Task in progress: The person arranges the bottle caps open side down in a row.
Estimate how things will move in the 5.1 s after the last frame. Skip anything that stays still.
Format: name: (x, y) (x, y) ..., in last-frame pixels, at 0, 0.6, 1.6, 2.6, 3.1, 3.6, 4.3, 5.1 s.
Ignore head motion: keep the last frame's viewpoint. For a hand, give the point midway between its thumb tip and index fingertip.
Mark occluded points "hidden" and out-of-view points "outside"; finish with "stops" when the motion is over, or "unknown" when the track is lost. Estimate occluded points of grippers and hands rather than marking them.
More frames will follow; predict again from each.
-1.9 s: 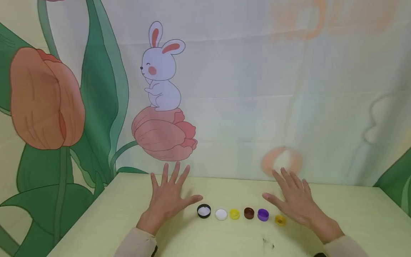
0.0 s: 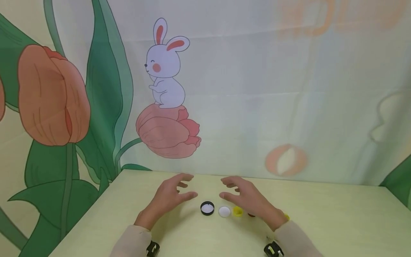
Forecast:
black bottle cap: (207, 208) (207, 208) (207, 208) (207, 208) (207, 209) (207, 203) (204, 195) (206, 193)
left hand: (197, 181) (202, 190) (205, 201) (205, 202) (205, 204) (206, 198) (203, 191) (203, 188)
right hand: (220, 183) (212, 188) (210, 194) (210, 201) (210, 205) (208, 198) (208, 190) (210, 189)

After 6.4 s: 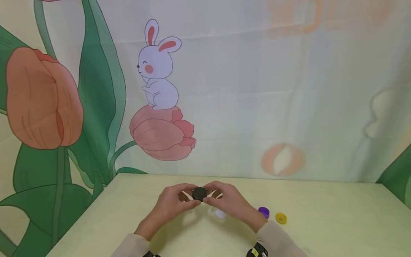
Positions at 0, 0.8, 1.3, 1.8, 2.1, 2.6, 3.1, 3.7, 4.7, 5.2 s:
black bottle cap: (199, 193) (199, 202) (199, 213) (197, 222) (197, 225) (195, 229) stops
left hand: (200, 190) (199, 199) (199, 208) (196, 216) (195, 219) (194, 221) (195, 222) (198, 216) (211, 209) (216, 206)
right hand: (203, 190) (201, 199) (202, 208) (201, 216) (200, 220) (201, 222) unknown

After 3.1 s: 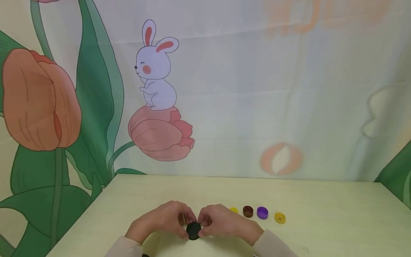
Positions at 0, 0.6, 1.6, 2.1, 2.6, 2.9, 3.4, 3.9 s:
white bottle cap: (219, 213) (219, 213) (219, 213) (220, 212) (220, 212) (218, 208) (215, 200) (215, 198)
left hand: (194, 222) (197, 217) (210, 209) (215, 206) (215, 205) (214, 203) (212, 195) (211, 194)

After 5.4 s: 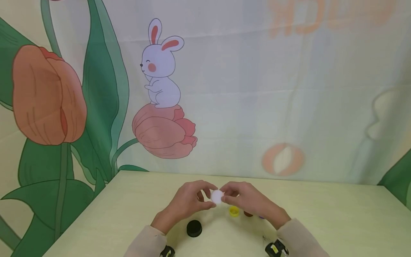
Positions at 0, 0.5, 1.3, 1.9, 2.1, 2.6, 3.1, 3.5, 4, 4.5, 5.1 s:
white bottle cap: (217, 196) (217, 202) (215, 218) (215, 225) (215, 226) stops
left hand: (215, 193) (215, 199) (212, 214) (212, 219) (211, 220) (212, 220) (214, 211) (216, 202) (223, 200) (228, 201) (230, 204)
right hand: (219, 191) (218, 198) (219, 214) (219, 219) (219, 220) (219, 221) (219, 217) (222, 206) (230, 202) (234, 200) (234, 204)

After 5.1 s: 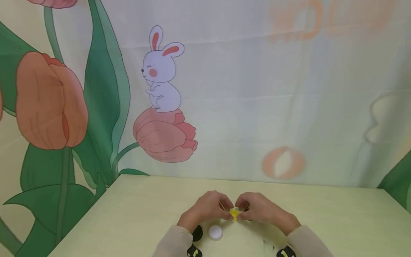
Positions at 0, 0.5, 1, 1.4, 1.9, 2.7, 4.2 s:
bright yellow bottle cap: (235, 213) (234, 214) (233, 206) (232, 201) (233, 197) (234, 198) (237, 209)
left hand: (230, 207) (229, 209) (229, 202) (229, 197) (229, 195) (231, 194) (233, 204)
right hand: (234, 207) (233, 209) (232, 201) (232, 197) (233, 196) (234, 194) (236, 205)

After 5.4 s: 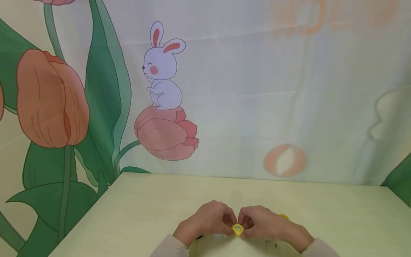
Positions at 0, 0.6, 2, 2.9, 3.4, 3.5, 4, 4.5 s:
brown bottle cap: (251, 212) (251, 212) (251, 212) (251, 211) (248, 204) (248, 202) (249, 195) (247, 192)
left hand: (232, 223) (232, 223) (243, 202) (244, 204) (244, 201) (244, 198) (244, 192) (244, 191)
right hand: (238, 224) (238, 223) (246, 199) (249, 206) (246, 201) (245, 198) (245, 192) (246, 191)

